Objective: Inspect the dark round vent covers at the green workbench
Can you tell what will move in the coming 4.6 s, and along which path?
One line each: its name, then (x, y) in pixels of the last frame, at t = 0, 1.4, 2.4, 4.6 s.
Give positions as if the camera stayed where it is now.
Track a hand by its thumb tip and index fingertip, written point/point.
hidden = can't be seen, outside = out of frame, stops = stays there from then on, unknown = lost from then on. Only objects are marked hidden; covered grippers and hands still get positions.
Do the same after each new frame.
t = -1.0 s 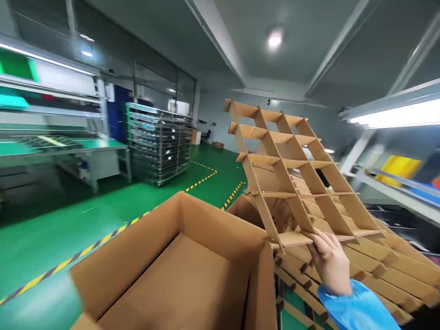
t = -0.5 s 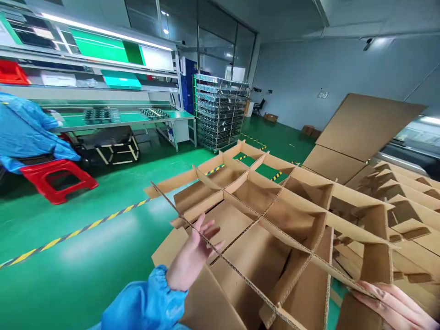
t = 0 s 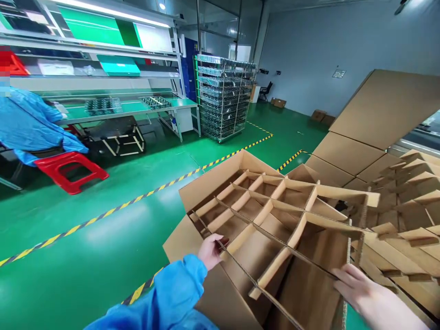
cardboard divider grid: (282, 237) (246, 231) (244, 223) hidden
left hand: (222, 237)/(226, 238) (222, 239)/(214, 226) (298, 248)/(300, 243) unknown
right hand: (348, 293)/(329, 294) (294, 285)/(275, 276) (257, 293)/(268, 297) unknown

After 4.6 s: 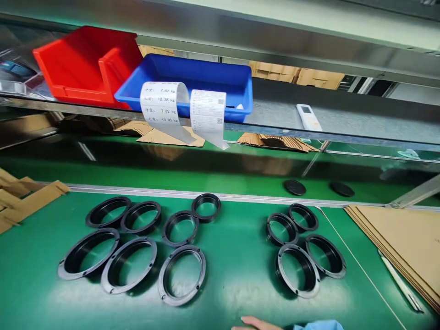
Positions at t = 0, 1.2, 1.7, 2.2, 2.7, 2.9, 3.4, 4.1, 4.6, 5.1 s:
dark round louvered vent cover: (295, 187) (295, 187) (290, 186) (283, 202) outside outside outside outside outside (191, 314)

